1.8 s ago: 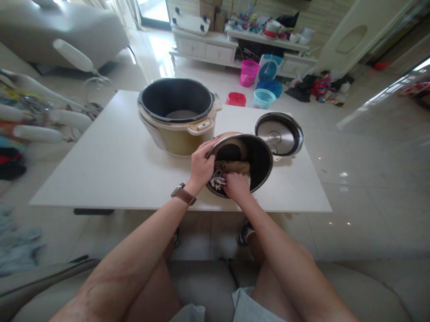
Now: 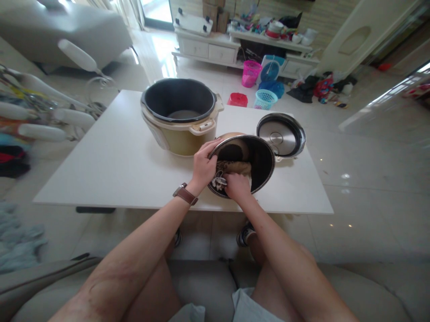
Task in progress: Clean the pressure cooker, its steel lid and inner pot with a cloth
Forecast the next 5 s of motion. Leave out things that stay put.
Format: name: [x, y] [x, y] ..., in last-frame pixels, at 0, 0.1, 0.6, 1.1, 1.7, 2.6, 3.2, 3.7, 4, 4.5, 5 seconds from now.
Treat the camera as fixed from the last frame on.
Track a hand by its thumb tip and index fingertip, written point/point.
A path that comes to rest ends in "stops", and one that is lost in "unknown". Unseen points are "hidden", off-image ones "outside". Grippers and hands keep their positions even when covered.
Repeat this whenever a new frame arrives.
gold inner pot with black interior: [241, 165] [241, 166] [241, 165] [242, 166] [242, 165] [248, 168] [251, 166] [241, 166] stops
left hand: [214, 156]/[225, 142] [214, 156]/[225, 142] [214, 156]/[226, 141] [214, 156]/[226, 142] [217, 154]/[228, 142] [224, 156]/[235, 146] [225, 160]/[233, 149] [213, 159]/[228, 142] stops

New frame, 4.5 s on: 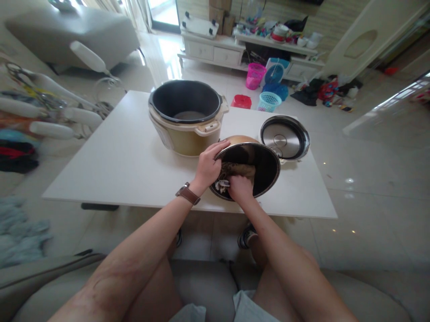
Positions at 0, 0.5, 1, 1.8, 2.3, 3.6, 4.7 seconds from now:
beige patterned cloth: [234, 174] [235, 173] [232, 168] [228, 175] [233, 169] [233, 159] [232, 173]
right hand: [230, 183]/[228, 183] [232, 183]/[227, 181] [230, 180]/[222, 173] [227, 185]/[223, 182] [231, 181]/[222, 175] [231, 174]/[221, 168] [230, 182]/[224, 181]

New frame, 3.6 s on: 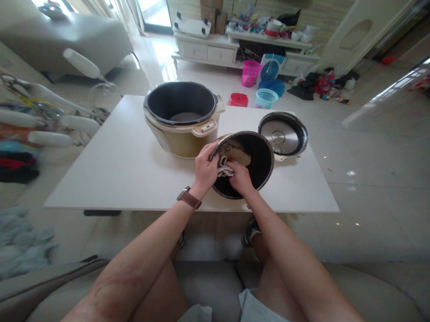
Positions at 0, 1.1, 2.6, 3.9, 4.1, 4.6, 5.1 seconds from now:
gold inner pot with black interior: [242, 165] [246, 167] [235, 166] [251, 168] [250, 167] [238, 167] [239, 168]
beige patterned cloth: [232, 158] [232, 172] [224, 174] [232, 171] [232, 170] [224, 176] [226, 175]
left hand: [216, 154]/[223, 142] [219, 159]/[227, 148] [210, 154]/[217, 141] [224, 157]/[232, 147] [222, 159]/[229, 147] [212, 154]/[223, 142] [212, 154]/[223, 142]
right hand: [230, 173]/[220, 168] [230, 182]/[224, 181] [223, 182]/[219, 183] [233, 180]/[225, 176] [231, 181]/[222, 177] [224, 184]/[219, 184] [226, 185]/[221, 184]

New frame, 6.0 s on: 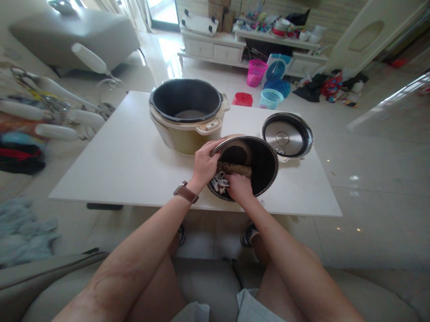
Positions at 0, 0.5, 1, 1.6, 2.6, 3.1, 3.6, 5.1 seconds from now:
gold inner pot with black interior: [243, 167] [243, 168] [245, 167] [245, 167] [245, 167] [245, 166] [243, 166] [233, 165]
left hand: [219, 152]/[228, 141] [219, 152]/[228, 141] [220, 151]/[229, 141] [221, 149]/[230, 141] [221, 151]/[230, 142] [218, 155]/[227, 144] [216, 154]/[225, 143] [210, 161]/[213, 157]

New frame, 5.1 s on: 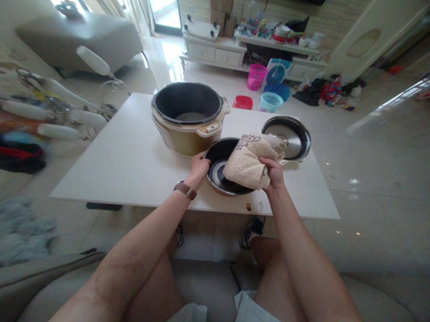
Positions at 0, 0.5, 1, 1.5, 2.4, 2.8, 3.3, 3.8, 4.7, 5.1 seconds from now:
gold inner pot with black interior: [232, 166] [235, 168] [235, 168] [230, 171] [244, 164] [242, 165] [247, 165] [244, 167] [236, 164] [238, 162]
beige patterned cloth: hidden [249, 159] [239, 147] [237, 184] [239, 179] [235, 178] [245, 179] [244, 170] [236, 176] [235, 174]
left hand: [210, 163]/[213, 158] [223, 145]/[228, 148] [236, 167]/[240, 156] [235, 193]/[239, 195] [232, 186]/[241, 186] [231, 188]/[240, 184] [240, 190]/[250, 188] [230, 175]/[239, 165] [234, 187]/[242, 184] [233, 187]/[242, 184]

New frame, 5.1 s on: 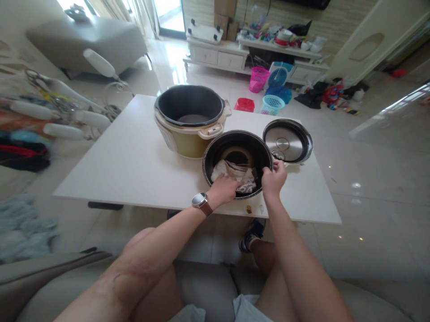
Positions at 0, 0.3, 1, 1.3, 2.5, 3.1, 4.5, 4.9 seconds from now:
gold inner pot with black interior: [238, 165] [242, 166] [243, 166] [245, 164] [244, 168] [239, 168] [249, 164] [249, 168]
beige patterned cloth: [235, 176] [236, 178] [242, 181] [238, 176] [241, 182] [246, 178] [242, 179] [241, 181]
left hand: [233, 188]/[242, 186] [232, 188]/[239, 189] [236, 190]/[243, 191] [231, 184]/[236, 188] [237, 191]/[244, 192] [243, 190]/[254, 183] [237, 189]/[243, 191] [236, 188]/[241, 191]
right hand: [265, 169]/[267, 163] [268, 167]/[268, 151] [270, 167]/[268, 157] [270, 171]/[272, 164] [270, 167]/[267, 160] [265, 168]/[262, 162] [275, 170]/[273, 159] [276, 164]/[277, 155]

